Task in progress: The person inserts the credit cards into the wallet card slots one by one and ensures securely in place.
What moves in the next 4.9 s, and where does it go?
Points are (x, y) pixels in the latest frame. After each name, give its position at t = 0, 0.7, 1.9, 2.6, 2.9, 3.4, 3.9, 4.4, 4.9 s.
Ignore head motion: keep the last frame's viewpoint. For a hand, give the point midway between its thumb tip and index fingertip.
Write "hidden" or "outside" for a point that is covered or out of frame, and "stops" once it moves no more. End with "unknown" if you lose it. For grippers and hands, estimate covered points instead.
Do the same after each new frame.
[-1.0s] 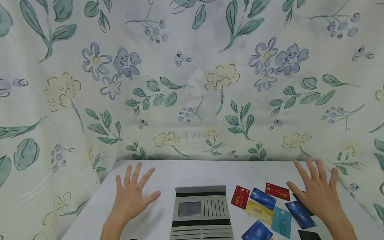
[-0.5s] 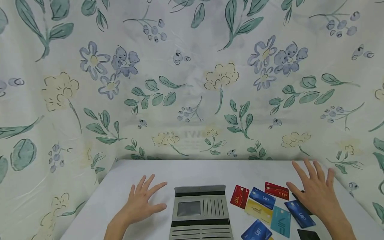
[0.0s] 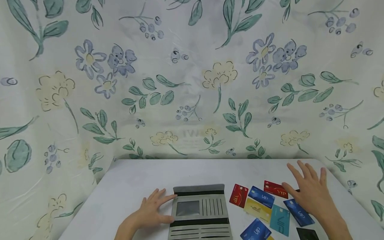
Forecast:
right hand: (274, 175) (261, 184) (252, 196) (254, 197) (254, 198) (255, 199) (256, 195) (256, 190) (256, 189)

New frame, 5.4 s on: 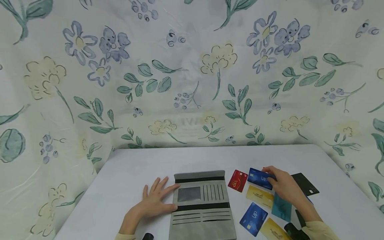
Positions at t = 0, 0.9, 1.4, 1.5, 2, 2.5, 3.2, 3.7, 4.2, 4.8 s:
blue VIP card: (261, 179) (235, 182) (211, 186) (208, 187) (195, 193) (188, 204) (186, 206) (187, 206) stops
right hand: (254, 174) (228, 176) (205, 181) (202, 181) (189, 185) (182, 196) (179, 200) (180, 203) (180, 205) (181, 207)

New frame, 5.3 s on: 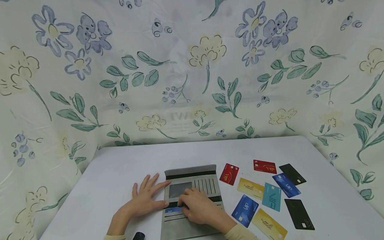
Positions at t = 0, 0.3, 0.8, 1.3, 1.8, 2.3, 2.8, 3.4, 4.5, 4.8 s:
right hand: (171, 207) (170, 209) (171, 211) (171, 211) (172, 210) (186, 188) (209, 166) (223, 162) (217, 171) (219, 173)

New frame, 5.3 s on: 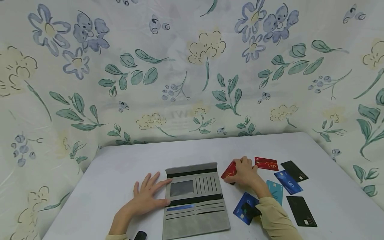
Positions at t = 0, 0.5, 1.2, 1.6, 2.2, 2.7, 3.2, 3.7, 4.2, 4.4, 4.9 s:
red VIP card: (231, 171) (232, 172) (234, 175) (236, 176) (231, 177) (220, 182) (214, 189) (210, 195) stops
right hand: (220, 170) (221, 168) (226, 167) (227, 168) (222, 170) (214, 176) (207, 182) (203, 188) (202, 190) (202, 190) (199, 193)

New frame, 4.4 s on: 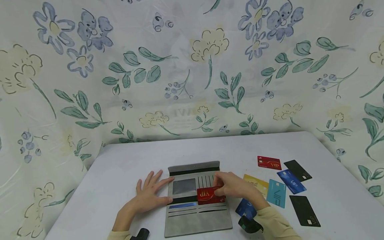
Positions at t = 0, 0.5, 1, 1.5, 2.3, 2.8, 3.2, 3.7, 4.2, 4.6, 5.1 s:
right hand: (204, 188) (201, 191) (200, 194) (200, 196) (201, 199) (200, 201) (200, 201) (200, 201) (200, 201) (200, 201) (208, 184)

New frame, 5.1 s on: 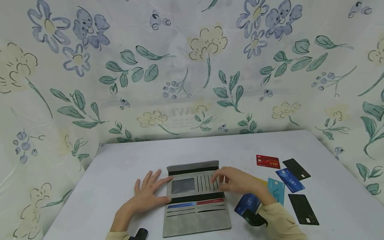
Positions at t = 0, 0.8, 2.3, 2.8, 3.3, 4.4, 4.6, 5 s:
red VIP card: (268, 162) (268, 162) (266, 162) (265, 162) (263, 162) (232, 162) (223, 164) (209, 174)
right hand: (206, 184) (236, 161) (256, 162) (256, 160) (254, 157) (224, 157) (216, 160) (201, 168)

